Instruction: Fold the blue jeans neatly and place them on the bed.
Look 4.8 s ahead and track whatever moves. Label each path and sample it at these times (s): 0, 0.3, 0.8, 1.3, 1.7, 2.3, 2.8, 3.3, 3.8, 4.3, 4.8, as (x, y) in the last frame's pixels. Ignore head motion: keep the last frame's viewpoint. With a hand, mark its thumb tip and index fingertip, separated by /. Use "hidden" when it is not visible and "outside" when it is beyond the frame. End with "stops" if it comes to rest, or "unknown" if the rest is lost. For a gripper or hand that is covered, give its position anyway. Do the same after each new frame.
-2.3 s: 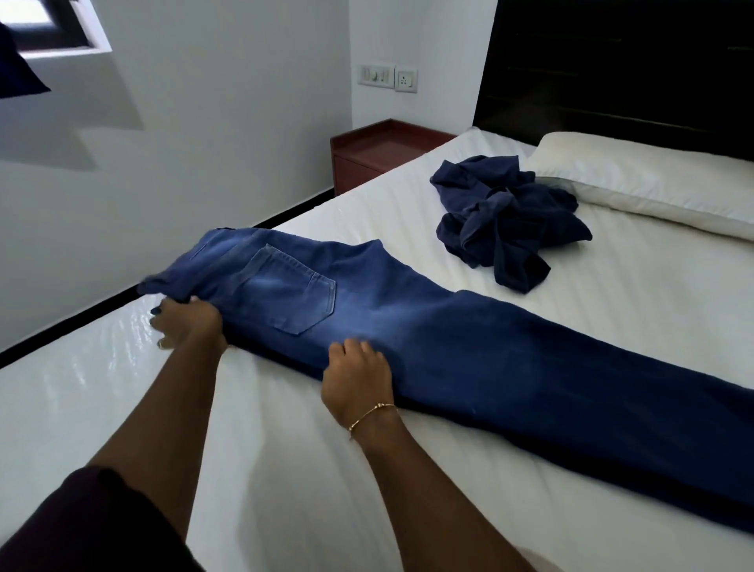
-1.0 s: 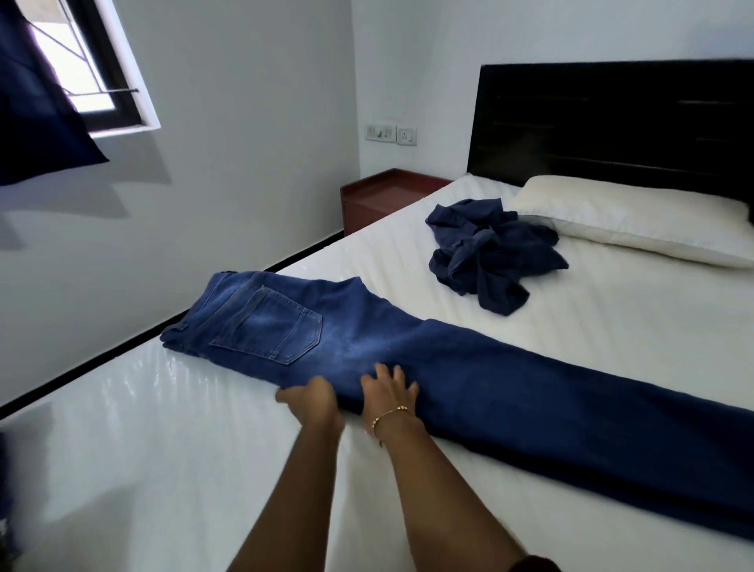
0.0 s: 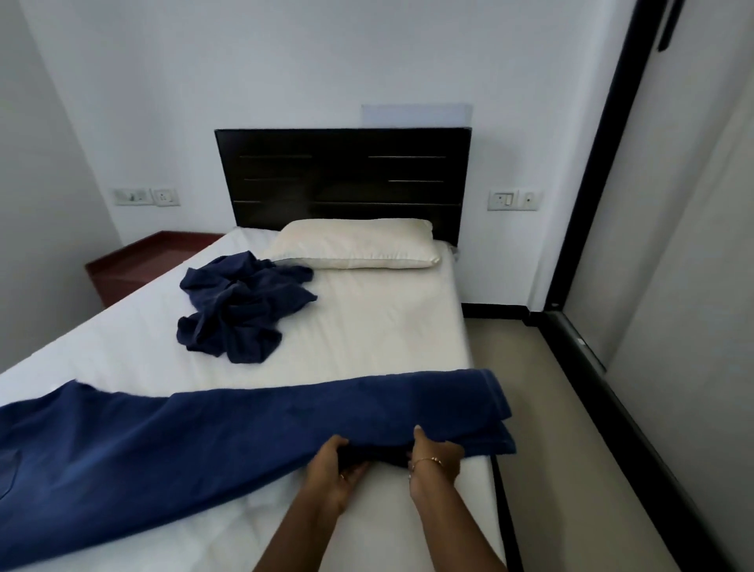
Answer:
blue jeans: (200, 448) (207, 439) (207, 445) (209, 447) (212, 456) (145, 466) (135, 462) (127, 466) (141, 467) (144, 467) (152, 483)
left hand: (352, 438)/(353, 431) (353, 430)/(354, 422) (368, 441)/(367, 438) (399, 450)/(423, 474) (405, 449)/(384, 424) (298, 405)/(295, 419) (276, 429)/(265, 438) (280, 440)/(255, 432) (311, 456)/(272, 416) (344, 450)/(325, 409) (355, 430)/(358, 406)
right hand: (409, 425)/(429, 443) (446, 390)/(450, 387) (493, 452)/(494, 443) (501, 451)/(522, 434) (517, 444)/(529, 446) (292, 441)/(289, 435) (312, 436)/(334, 421) (344, 441)/(359, 407) (402, 426)/(402, 422) (395, 425)/(399, 432) (369, 358)/(369, 355)

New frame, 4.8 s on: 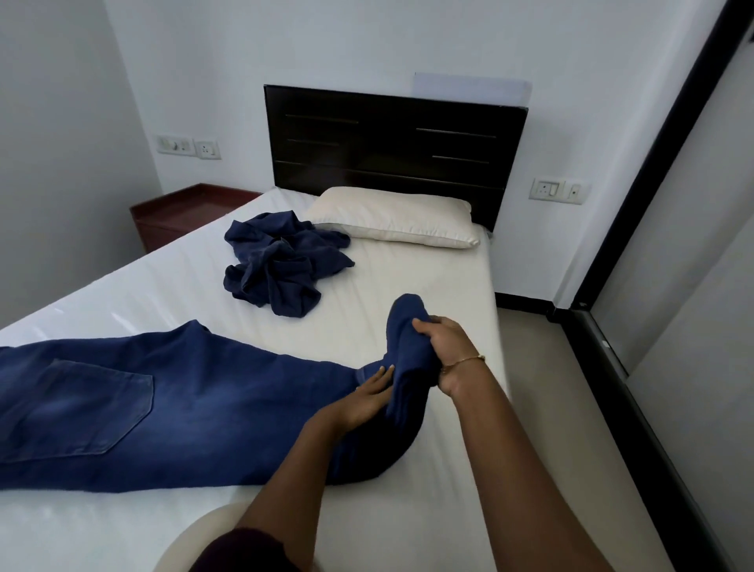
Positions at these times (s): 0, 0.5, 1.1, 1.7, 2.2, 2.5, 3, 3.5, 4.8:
blue jeans: (206, 413) (152, 413) (170, 405) (178, 421) (173, 425) (172, 419) (163, 422) (163, 421) (225, 419)
left hand: (391, 390)/(392, 369) (250, 372)/(264, 383) (176, 338)/(178, 338) (198, 334)/(205, 329) (182, 395)/(182, 384) (203, 398)/(190, 408) (187, 376)/(185, 405) (213, 383)/(202, 362) (331, 374)/(300, 351)
right hand: (412, 323)/(410, 321) (249, 350)/(253, 364) (211, 398)/(235, 370) (227, 407)/(246, 381) (235, 453)/(225, 421) (236, 400)/(232, 399) (210, 410)/(208, 400) (202, 410)/(214, 377) (372, 335)/(375, 308)

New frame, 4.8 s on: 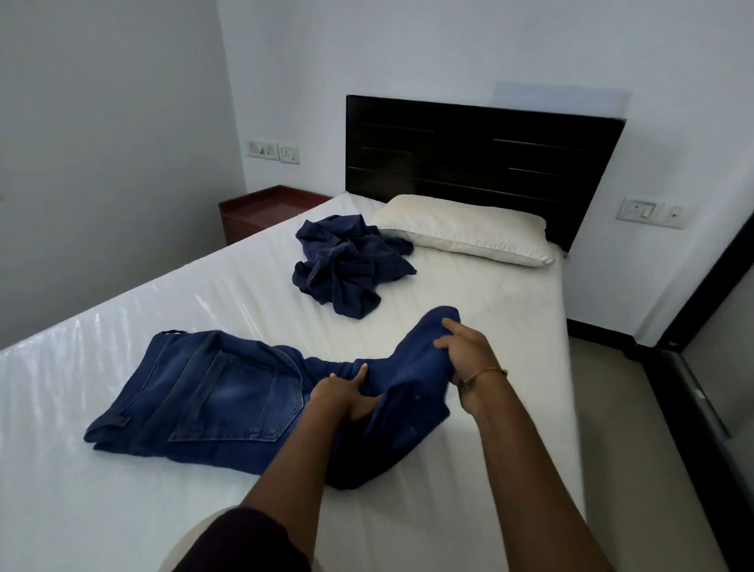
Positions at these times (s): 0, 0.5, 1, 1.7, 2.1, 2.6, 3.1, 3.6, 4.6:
blue jeans: (283, 407) (236, 394) (241, 402) (246, 403) (253, 404) (235, 384) (224, 396) (246, 394) (237, 398)
right hand: (435, 346)/(439, 319) (227, 351)/(243, 325) (229, 405)/(242, 402) (289, 386)/(315, 349) (331, 381)/(357, 378) (191, 319)/(244, 299) (202, 358)/(225, 333) (222, 381)/(251, 341) (242, 376)/(261, 342)

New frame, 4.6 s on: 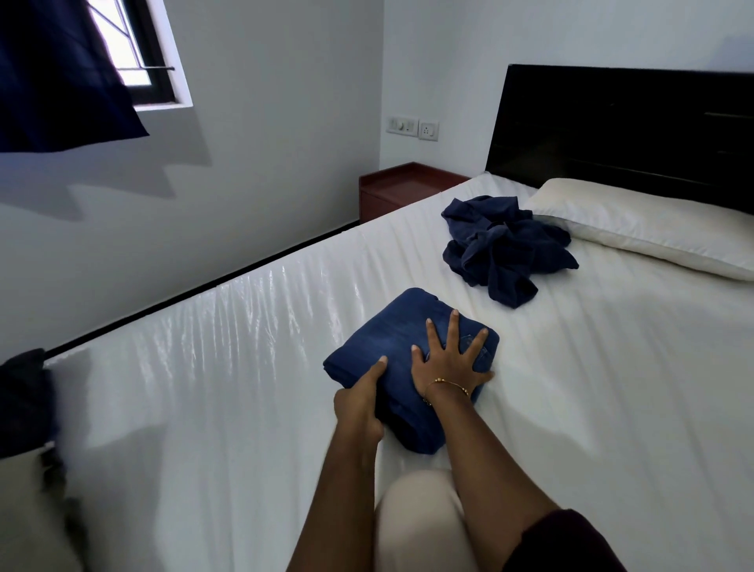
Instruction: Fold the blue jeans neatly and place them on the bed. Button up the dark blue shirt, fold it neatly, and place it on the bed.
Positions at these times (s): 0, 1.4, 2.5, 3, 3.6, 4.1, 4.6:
blue jeans: (410, 363) (198, 442) outside outside hidden hidden hidden
dark blue shirt: (504, 246) (504, 246) (504, 246) (504, 246) (504, 246) (503, 245) (517, 314)
left hand: (391, 362)/(376, 375) (102, 431)/(115, 438) outside outside (413, 308)/(405, 292) (484, 295)/(478, 288) (491, 324)/(477, 321)
right hand: (414, 344)/(432, 315) (253, 410)/(259, 426) outside/(50, 528) (66, 490)/(115, 454) (429, 320)/(431, 305) (500, 300)/(494, 289) (503, 387)/(505, 389)

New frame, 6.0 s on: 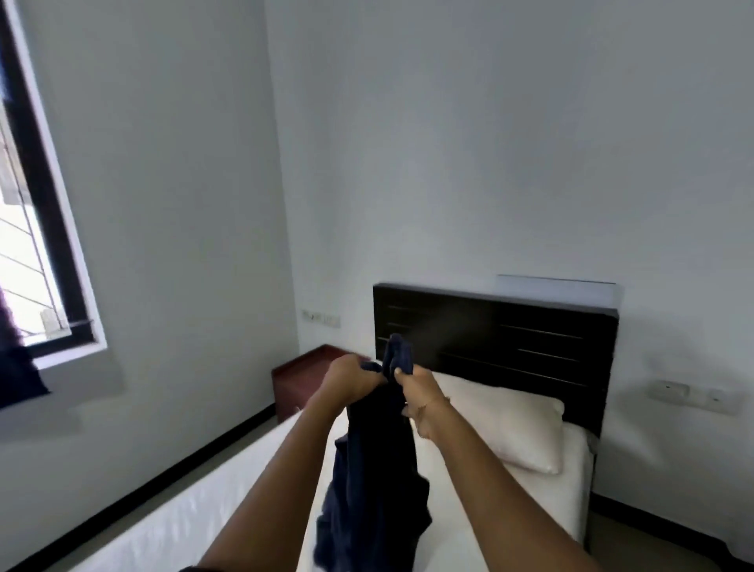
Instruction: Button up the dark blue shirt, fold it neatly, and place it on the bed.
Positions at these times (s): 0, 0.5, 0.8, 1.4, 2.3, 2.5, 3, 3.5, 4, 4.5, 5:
dark blue shirt: (375, 484) (377, 411) (397, 399) (415, 387) (390, 431) (412, 446) (381, 453) (368, 455) (383, 471) (386, 473) (384, 490)
left hand: (386, 374)/(377, 379) (391, 245)/(387, 219) (362, 243)/(371, 247) (386, 224)/(388, 243) (340, 270)/(345, 263) (380, 296)/(386, 297) (362, 245)/(367, 263) (313, 301)/(307, 288) (237, 325)/(252, 322) (285, 311)/(306, 317) (281, 327)/(283, 332)
right hand: (395, 375)/(385, 373) (395, 193)/(389, 199) (437, 214)/(446, 208) (426, 186)/(435, 185) (407, 225)/(403, 229) (401, 248)/(395, 254) (420, 304)/(419, 288) (444, 274)/(444, 290) (440, 331)/(463, 319) (444, 306)/(431, 300) (442, 341)/(436, 327)

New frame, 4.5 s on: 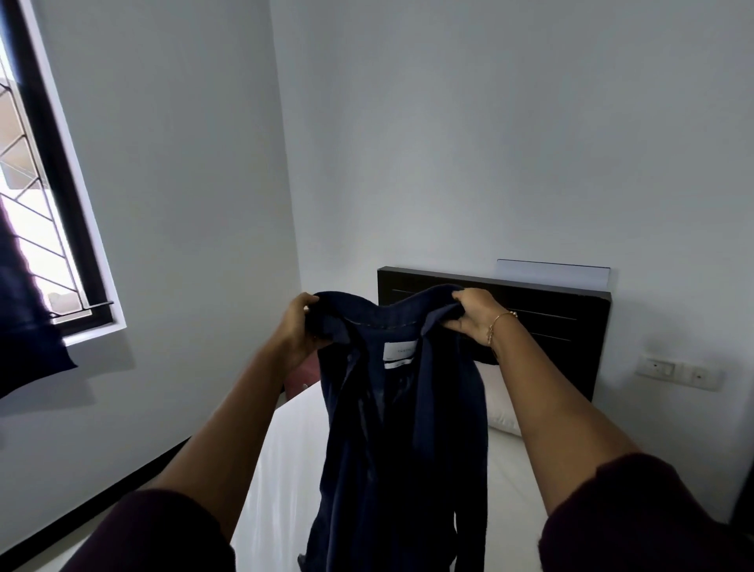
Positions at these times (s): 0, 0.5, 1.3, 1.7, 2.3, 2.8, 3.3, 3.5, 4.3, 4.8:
dark blue shirt: (401, 436) (399, 451) (469, 348) (449, 406) (377, 496) (327, 487) (342, 497) (343, 497) (342, 519) (342, 518)
left hand: (315, 305)/(333, 309) (311, 318)/(312, 322) (400, 148)/(394, 167) (395, 266)/(379, 272) (319, 430)/(321, 438) (271, 427)/(273, 425) (313, 449)/(312, 448) (315, 443)/(310, 443) (321, 443)/(320, 443) (320, 441)/(321, 437)
right hand: (448, 298)/(438, 294) (446, 328)/(441, 316) (513, 160)/(492, 114) (483, 235)/(484, 217) (413, 383)/(411, 378) (340, 406)/(341, 390) (344, 448)/(348, 441) (344, 443)/(355, 435) (329, 439)/(330, 437) (326, 439)/(327, 436)

